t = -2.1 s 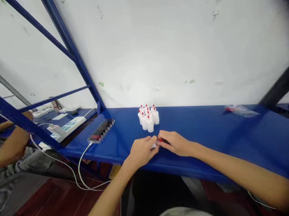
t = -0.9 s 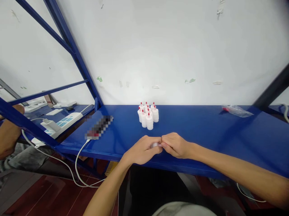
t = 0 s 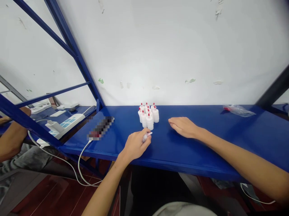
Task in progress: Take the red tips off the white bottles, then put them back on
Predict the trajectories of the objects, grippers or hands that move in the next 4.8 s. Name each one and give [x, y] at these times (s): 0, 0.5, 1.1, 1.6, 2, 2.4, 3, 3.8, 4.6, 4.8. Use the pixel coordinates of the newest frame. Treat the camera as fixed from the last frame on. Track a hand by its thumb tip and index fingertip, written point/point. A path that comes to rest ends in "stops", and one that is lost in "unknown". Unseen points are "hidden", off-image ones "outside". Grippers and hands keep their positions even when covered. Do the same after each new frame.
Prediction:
white nozzle cap: [146, 137] [147, 136] [161, 129] [170, 124] [176, 120] stops
white nozzle cap: hidden hidden [153, 138] [152, 138] [155, 141] [156, 139] [153, 139] [165, 122] [175, 119] [176, 118]
small red tip: hidden hidden [156, 134] [157, 134] [160, 138] [165, 133] [170, 128] stops
left hand: [149, 136]/[150, 135] [151, 135]/[152, 135] [159, 137]/[156, 134] [156, 138]/[157, 138] [158, 143]/[157, 144] [157, 142]/[159, 141] [157, 139]/[159, 136] [157, 139]/[157, 137] [154, 135]/[155, 140] [156, 139]/[155, 143]
right hand: [169, 125]/[174, 129] [166, 129]/[171, 132] [164, 126]/[167, 132] [166, 123]/[174, 128] [158, 141]/[161, 141] [161, 133]/[167, 140] [170, 129]/[170, 130] [170, 120]/[170, 123] [177, 116]/[177, 114] [173, 118]/[172, 118]

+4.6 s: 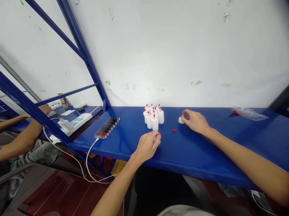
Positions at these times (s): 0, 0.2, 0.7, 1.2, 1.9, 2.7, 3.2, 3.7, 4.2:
white nozzle cap: [155, 139] [158, 139] [159, 143] [161, 139] [160, 140] [183, 111] [182, 118] stops
small red tip: [160, 135] [162, 136] [164, 140] hidden hidden [176, 131] stops
left hand: [159, 135]/[161, 140] [161, 139]/[160, 143] [162, 146]/[161, 147] [160, 143]/[165, 138] [161, 142]/[165, 135] [160, 141]/[163, 141] [164, 139]/[168, 136] [163, 142]/[165, 141] [162, 142]/[159, 146]
right hand: [183, 116]/[182, 115] [178, 119]/[178, 119] [164, 143]/[166, 145] [172, 127]/[176, 132] [173, 130]/[175, 130] [188, 111]/[190, 115] [182, 114]/[185, 116] [166, 140]/[164, 138] [164, 141]/[166, 142]

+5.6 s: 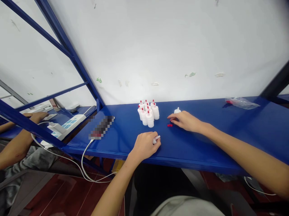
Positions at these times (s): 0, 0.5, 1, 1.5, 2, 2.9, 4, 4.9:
white nozzle cap: [155, 140] [155, 140] [155, 140] [156, 139] [177, 106] [178, 109] stops
small red tip: [172, 119] [171, 124] [169, 126] [169, 126] [169, 126] hidden hidden hidden
small red tip: hidden hidden hidden hidden [154, 138] hidden hidden [169, 126]
left hand: [158, 138]/[154, 142] [159, 138]/[154, 143] [159, 138]/[155, 142] [161, 139]/[159, 141] [162, 137]/[158, 135] [155, 135]/[158, 129] stops
right hand: [173, 120]/[168, 121] [173, 125]/[171, 126] [170, 125]/[168, 125] [161, 136]/[161, 138] [181, 104]/[181, 106] [155, 140]/[157, 138] [161, 136]/[160, 134] [172, 127]/[169, 127]

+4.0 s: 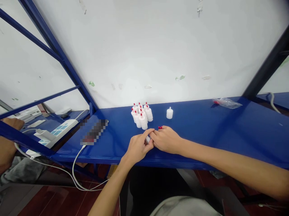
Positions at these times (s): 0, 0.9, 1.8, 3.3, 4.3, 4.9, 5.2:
white nozzle cap: [148, 139] [145, 137] [150, 139] [169, 108] stops
white nozzle cap: [143, 119] [143, 119] [143, 119] [141, 130] [146, 137] [151, 138] [152, 138]
small red tip: [141, 115] [141, 115] [141, 115] [140, 126] [150, 133] [154, 132] hidden
left hand: [150, 141]/[154, 132] [151, 136]/[152, 131] [157, 144]/[155, 126] [144, 133]/[145, 128] [150, 138]/[150, 138] [154, 139]/[152, 137] [154, 139]/[152, 136]
right hand: [154, 138]/[154, 136] [165, 129]/[162, 129] [152, 137]/[153, 139] [165, 130]/[162, 131] [167, 118]/[167, 120] [155, 135]/[156, 136] [155, 134]/[157, 135]

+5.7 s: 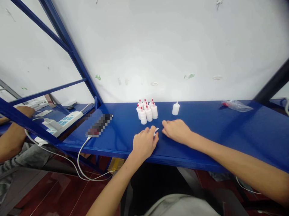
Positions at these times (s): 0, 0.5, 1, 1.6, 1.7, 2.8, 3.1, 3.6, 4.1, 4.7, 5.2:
white nozzle cap: [155, 132] [156, 134] [157, 134] [157, 132] [157, 132] [181, 114] stops
white nozzle cap: hidden hidden hidden hidden hidden [155, 135] [156, 137] [156, 136] [155, 134] [156, 135] [181, 108]
small red tip: hidden hidden hidden hidden hidden [159, 131] [161, 132] [165, 129] [169, 126] stops
left hand: [156, 134]/[155, 132] [159, 135]/[157, 132] [159, 135]/[157, 132] [160, 135]/[158, 130] [160, 135]/[158, 130] [157, 137]/[156, 136] [159, 137]/[157, 139] [156, 136]/[159, 134] [158, 136]/[160, 128] [162, 138]/[161, 124] [150, 132]/[153, 140]
right hand: [163, 127]/[166, 127] [169, 122]/[164, 121] [169, 126]/[165, 126] [164, 124]/[164, 124] [163, 128]/[163, 128] [162, 127]/[165, 129] [159, 134]/[163, 136] [161, 126]/[169, 134] [171, 129]/[173, 129] [160, 132]/[162, 135] [186, 104]/[186, 108]

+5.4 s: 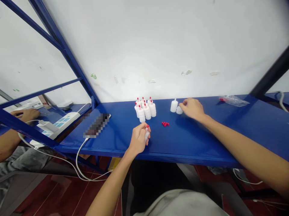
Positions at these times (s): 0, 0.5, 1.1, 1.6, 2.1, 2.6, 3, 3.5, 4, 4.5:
white nozzle cap: [147, 132] [152, 131] [154, 134] [155, 133] [154, 134] [154, 134] [154, 134] [156, 130] [180, 99] [180, 102]
small red tip: [147, 127] [155, 128] hidden hidden hidden [168, 123] stops
left hand: [147, 128]/[150, 133] [154, 129]/[158, 132] [157, 135]/[156, 135] [155, 135]/[156, 135] [157, 132]/[155, 136] [157, 133]/[155, 137] [157, 133]/[156, 136] [161, 134]/[159, 122] [156, 130]/[156, 133] [157, 131]/[156, 136]
right hand: [182, 105]/[182, 108] [173, 108]/[181, 114] [158, 133]/[160, 132] [158, 131]/[161, 130] [168, 118]/[163, 118] [169, 122]/[167, 123] [170, 119]/[166, 119] [162, 126]/[164, 129] [185, 97]/[184, 97] [184, 98]/[184, 99]

